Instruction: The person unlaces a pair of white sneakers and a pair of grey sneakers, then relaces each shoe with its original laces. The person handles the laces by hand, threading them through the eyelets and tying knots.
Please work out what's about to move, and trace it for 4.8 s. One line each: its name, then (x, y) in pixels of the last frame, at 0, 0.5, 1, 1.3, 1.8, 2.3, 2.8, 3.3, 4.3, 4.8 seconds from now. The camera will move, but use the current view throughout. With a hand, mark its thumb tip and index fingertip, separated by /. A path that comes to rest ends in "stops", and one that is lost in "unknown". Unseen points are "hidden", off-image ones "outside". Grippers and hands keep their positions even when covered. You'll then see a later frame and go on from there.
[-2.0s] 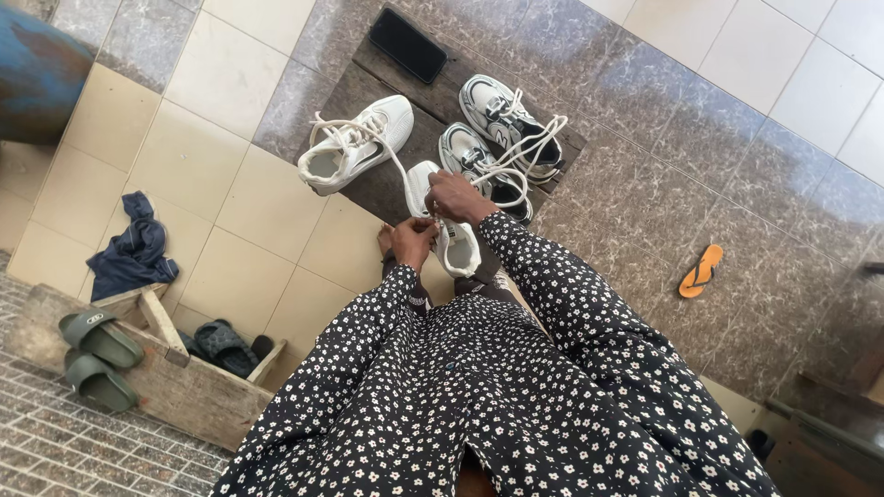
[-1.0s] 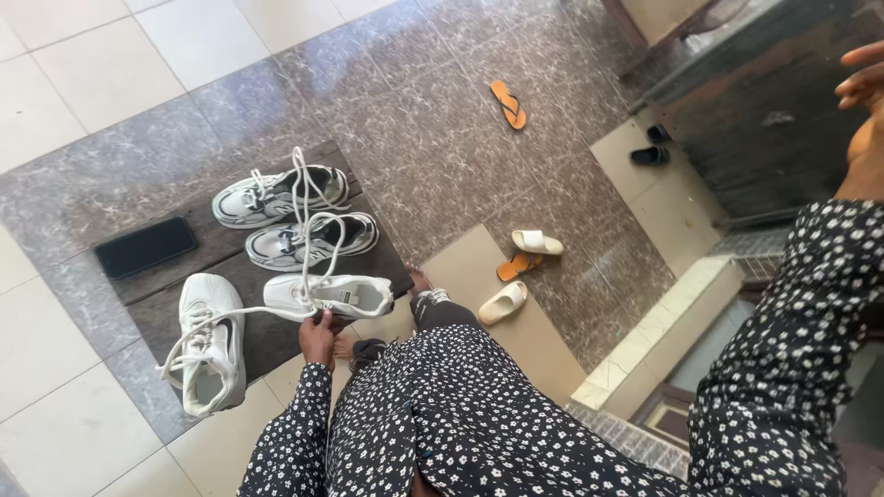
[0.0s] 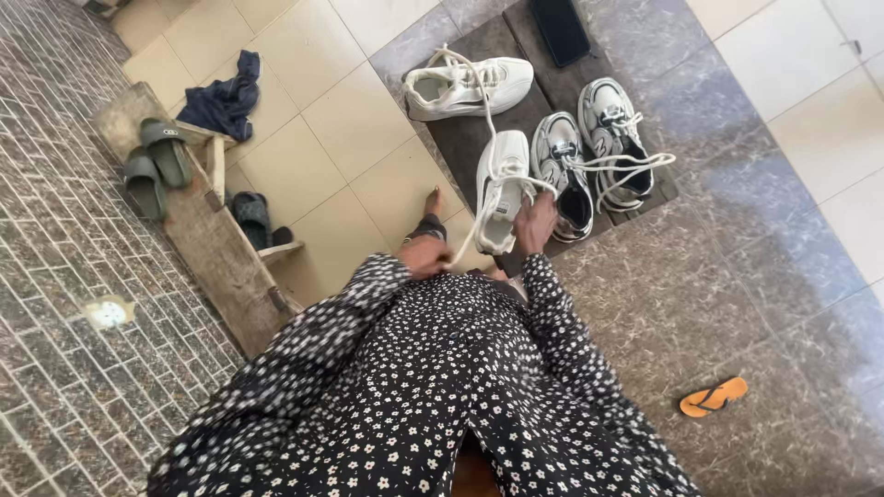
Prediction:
white sneaker with black swoosh: (501, 191) (490, 199) (481, 203) (490, 209) (484, 185) (429, 197) (429, 197) (442, 210) (449, 217) (447, 219)
white sneaker's white shoelace: (483, 210) (480, 191) (475, 189) (447, 187) (426, 205) (416, 169) (447, 137) (451, 195) (458, 210) (462, 219)
left hand: (436, 258)/(436, 256) (255, 279)/(250, 279) (470, 186)/(456, 197) (403, 165)/(398, 176) (345, 171)/(344, 177) (471, 47)/(506, 76) (440, 35)/(473, 45) (463, 185)/(465, 181) (467, 214)/(474, 210) (451, 213)/(459, 205)
right hand: (522, 198)/(533, 196) (518, 199)/(531, 196) (495, 220)/(505, 211) (510, 222)/(517, 209) (434, 161)/(455, 133) (474, 80)/(480, 65) (462, 65)/(468, 60) (460, 211)/(472, 204) (471, 220)/(475, 218) (488, 263)/(495, 253)

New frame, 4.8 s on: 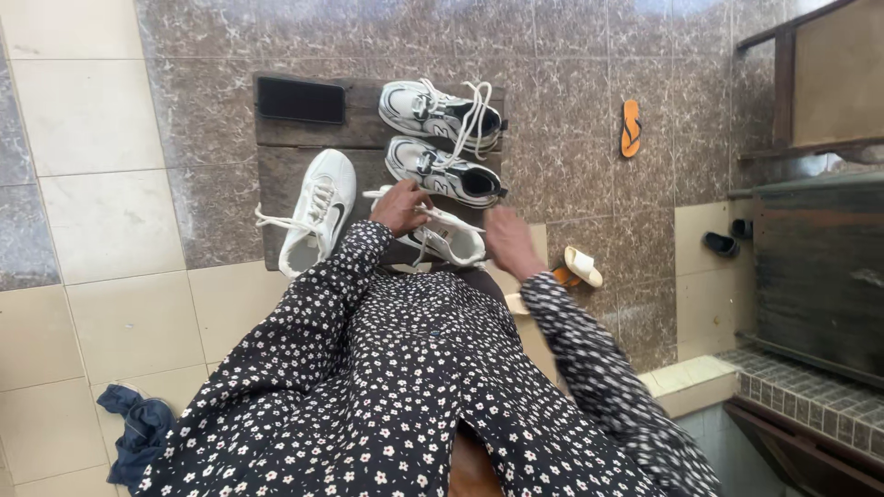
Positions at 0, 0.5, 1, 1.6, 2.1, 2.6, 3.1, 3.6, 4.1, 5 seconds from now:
white sneaker with black swoosh: (435, 232) (379, 236) (353, 253) (327, 254) (326, 265) (308, 268) (306, 267) (310, 265) (317, 271) (361, 226)
white sneaker's white shoelace: (439, 217) (493, 212) (444, 211) (390, 229) (400, 226) (389, 238) (338, 233) (348, 234) (362, 237) (391, 215)
left hand: (429, 222)/(428, 209) (376, 229)/(372, 214) (349, 255)/(329, 236) (333, 269)/(323, 266) (336, 279)/(318, 272) (311, 288)/(301, 277) (307, 286)/(302, 278) (311, 282)/(305, 278) (321, 283)/(310, 283) (361, 252)/(354, 248)
right hand: (498, 231)/(493, 218) (627, 216)/(620, 212) (477, 114)/(463, 108) (369, 126)/(359, 105) (370, 129)/(359, 104) (380, 148)/(374, 124) (348, 142)/(342, 125) (350, 154)/(343, 142) (373, 168)/(366, 155) (406, 146)/(407, 133)

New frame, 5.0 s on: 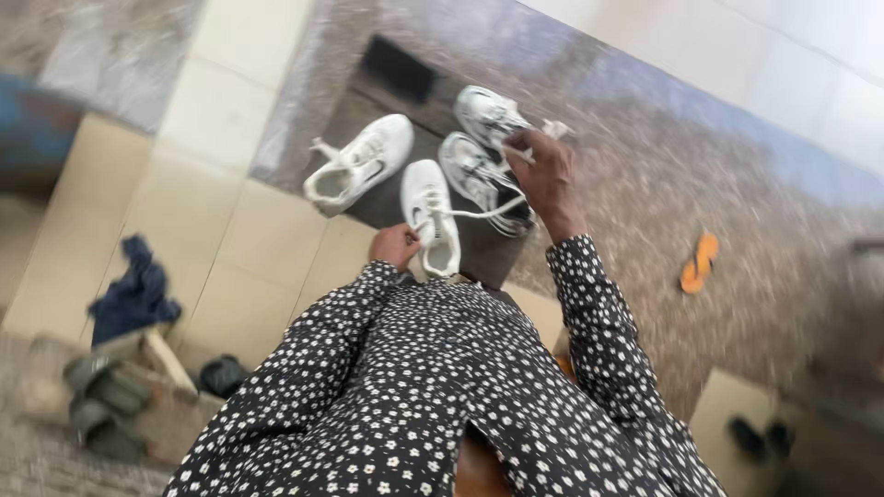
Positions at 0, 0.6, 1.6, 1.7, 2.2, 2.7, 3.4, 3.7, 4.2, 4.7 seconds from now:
white sneaker with black swoosh: (431, 218) (424, 210) (437, 210) (433, 200) (435, 195) (424, 179) (404, 192) (397, 192) (404, 220) (404, 220)
white sneaker's white shoelace: (463, 214) (424, 198) (447, 202) (448, 195) (404, 241) (403, 178) (383, 210) (387, 216) (396, 197) (393, 224)
left hand: (420, 243)/(415, 238) (419, 220)/(415, 217) (429, 226)/(419, 225) (429, 224)/(420, 222) (352, 305)/(345, 319) (264, 347)/(257, 344) (355, 213)/(351, 198) (309, 227)/(310, 224) (397, 187)/(404, 199) (434, 123)/(438, 138)
right hand: (505, 151)/(510, 141) (436, 199)/(434, 194) (453, 229)/(471, 225) (450, 233)/(470, 237) (459, 212)/(464, 226) (435, 198)/(451, 197) (398, 191)/(395, 190) (389, 203)/(394, 203) (407, 162)/(410, 152) (414, 170)/(420, 149)

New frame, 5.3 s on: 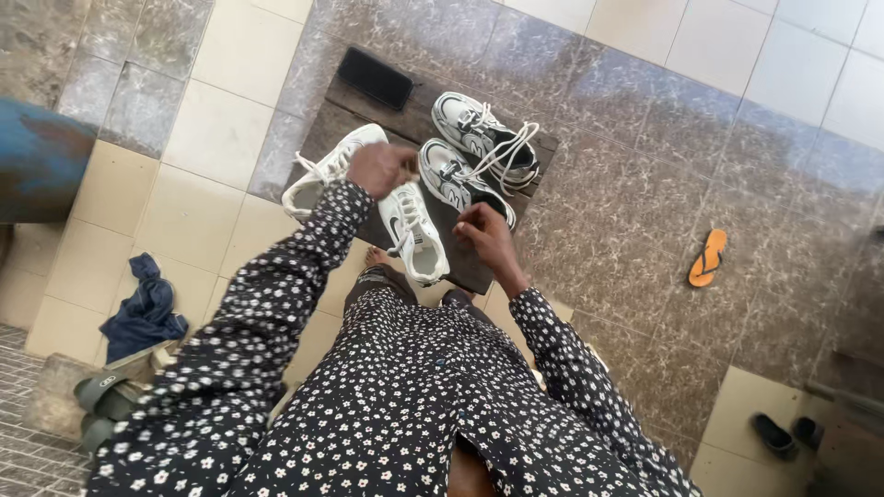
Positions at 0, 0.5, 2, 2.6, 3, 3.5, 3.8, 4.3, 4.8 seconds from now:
white sneaker with black swoosh: (413, 232) (407, 230) (402, 231) (417, 239) (415, 227) (403, 203) (402, 204) (397, 209) (398, 210)
white sneaker's white shoelace: (406, 210) (405, 225) (416, 233) (512, 257) (471, 231) (422, 205) (428, 201) (401, 212) (402, 210)
left hand: (414, 178)/(410, 170) (413, 220)/(414, 215) (413, 248)/(427, 229) (426, 241)/(434, 221) (423, 262)/(396, 247) (406, 233)/(386, 225) (389, 218)/(369, 205) (406, 228)/(400, 223) (408, 229)/(407, 228)
right hand: (460, 220)/(460, 215) (431, 231)/(432, 229) (435, 245)/(438, 242) (632, 307)/(616, 297) (550, 206)/(544, 207) (464, 192)/(460, 179) (497, 169)/(500, 161) (410, 222)/(411, 219) (412, 225)/(410, 222)

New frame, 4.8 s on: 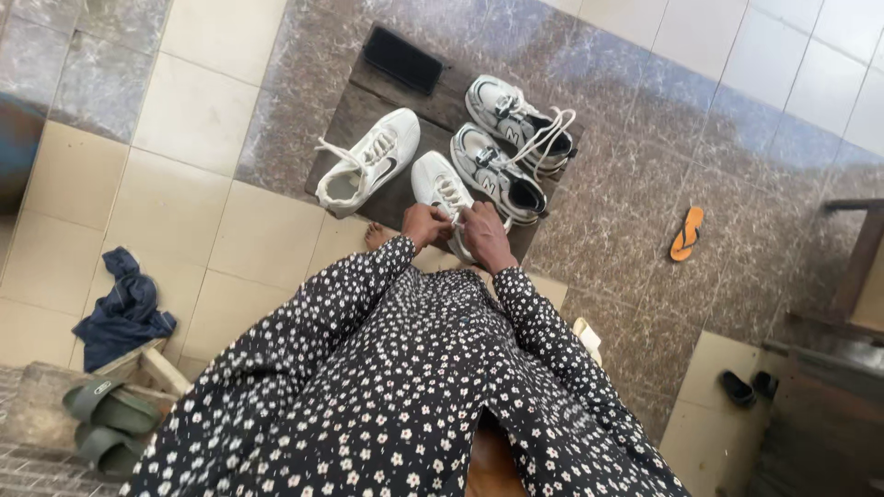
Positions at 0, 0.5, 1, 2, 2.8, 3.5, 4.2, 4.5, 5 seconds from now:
white sneaker with black swoosh: (447, 202) (441, 190) (442, 212) (481, 223) (472, 225) (467, 254) (468, 198) (461, 190) (466, 187)
white sneaker's white shoelace: (450, 202) (445, 194) (446, 215) (397, 245) (393, 259) (465, 216) (469, 192) stops
left hand: (452, 220)/(450, 219) (452, 221)/(452, 220) (446, 241)/(445, 237) (284, 280)/(284, 276) (332, 242)/(335, 242) (473, 177)/(493, 172) (477, 209)/(471, 210) (480, 208)/(472, 208) (480, 200)/(473, 203)
right hand: (467, 220)/(465, 217) (465, 220)/(466, 218) (459, 240)/(461, 231) (485, 256)/(489, 255) (453, 261)/(439, 253) (475, 193)/(477, 181) (493, 210)/(495, 205) (487, 203)/(488, 200) (487, 198)/(490, 194)

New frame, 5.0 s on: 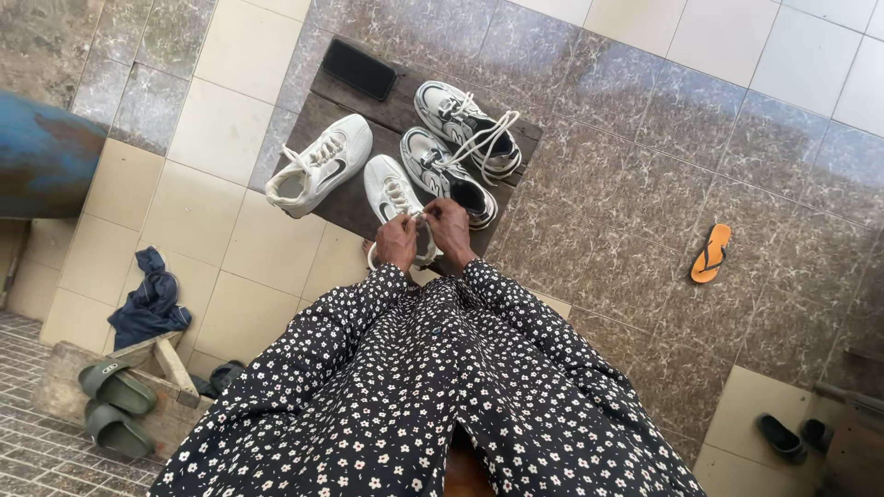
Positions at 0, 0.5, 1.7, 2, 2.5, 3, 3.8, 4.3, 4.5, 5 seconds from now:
white sneaker with black swoosh: (399, 207) (402, 202) (366, 212) (374, 221) (405, 241) (422, 255) (418, 253) (468, 262) (483, 294) (483, 294)
white sneaker's white shoelace: (403, 206) (407, 202) (389, 215) (400, 220) (442, 248) (453, 228) (464, 265) (480, 298) stops
grey sneaker's white shoelace: (467, 149) (467, 149) (467, 149) (467, 149) (467, 149) (467, 149) (467, 149) (467, 149) (491, 187) (507, 228)
left hand: (414, 218)/(412, 222) (419, 216)/(421, 222) (417, 240)/(421, 238) (424, 237)/(412, 224) (438, 250)/(446, 232) (441, 260)/(455, 251) (456, 264)/(479, 239) (449, 241)/(463, 233) (457, 215)/(457, 196) (477, 224)/(459, 228)
right hand: (424, 216)/(427, 213) (429, 214)/(432, 213) (421, 228)/(421, 222) (430, 231)/(432, 227) (463, 223)/(465, 217) (510, 139)/(502, 143) (536, 212)/(548, 211) (484, 287)/(494, 266) (486, 271)/(489, 261) (462, 265)/(487, 242)

